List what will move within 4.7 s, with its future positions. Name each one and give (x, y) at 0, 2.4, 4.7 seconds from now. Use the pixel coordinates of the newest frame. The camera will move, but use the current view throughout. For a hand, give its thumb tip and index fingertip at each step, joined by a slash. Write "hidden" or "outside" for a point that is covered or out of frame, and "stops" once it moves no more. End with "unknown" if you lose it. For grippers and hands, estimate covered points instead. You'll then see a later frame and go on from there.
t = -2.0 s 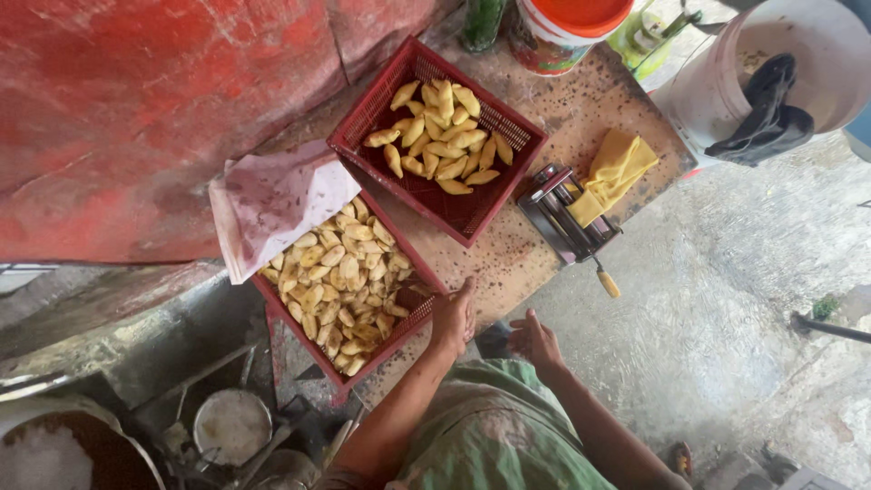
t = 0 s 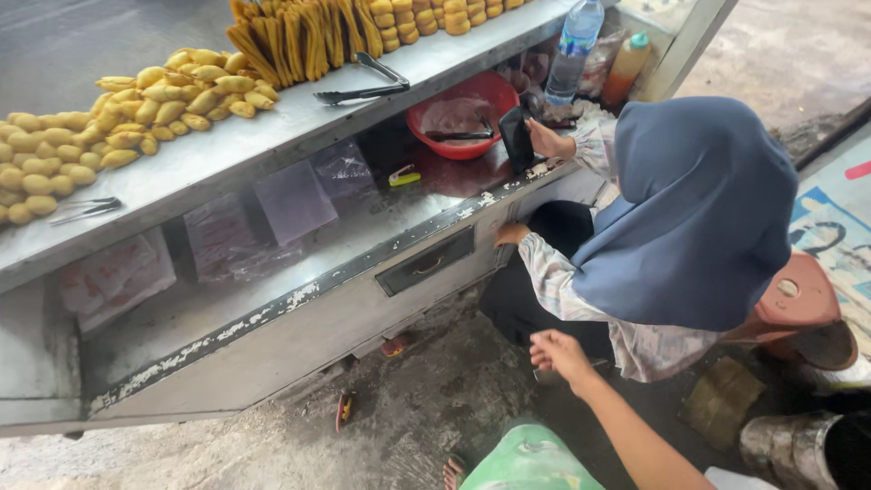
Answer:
right hand: (537, 336)/(534, 342) (526, 99)/(532, 88) outside

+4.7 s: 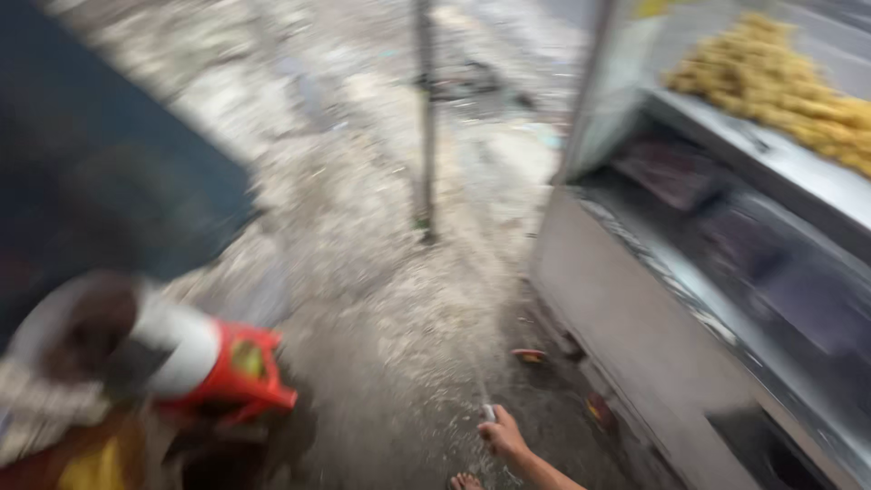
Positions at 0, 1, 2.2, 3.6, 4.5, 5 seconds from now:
kitchen knife: (483, 397) (262, 485) outside outside outside outside
left hand: (380, 471)/(364, 462) outside outside outside outside outside
right hand: (480, 419)/(480, 410) outside outside outside outside outside

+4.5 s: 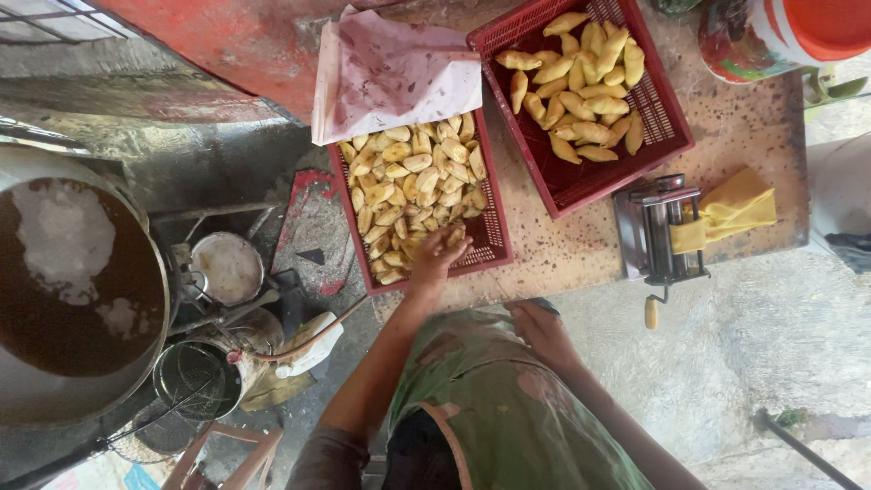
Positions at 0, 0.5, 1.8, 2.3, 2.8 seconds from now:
left hand: (463, 239)/(461, 227) (462, 222)/(466, 207) (451, 219)/(438, 196) (466, 208)/(452, 204) (469, 207)/(457, 197)
right hand: (517, 311)/(508, 306) (550, 310)/(538, 306) (539, 300)/(526, 296) stops

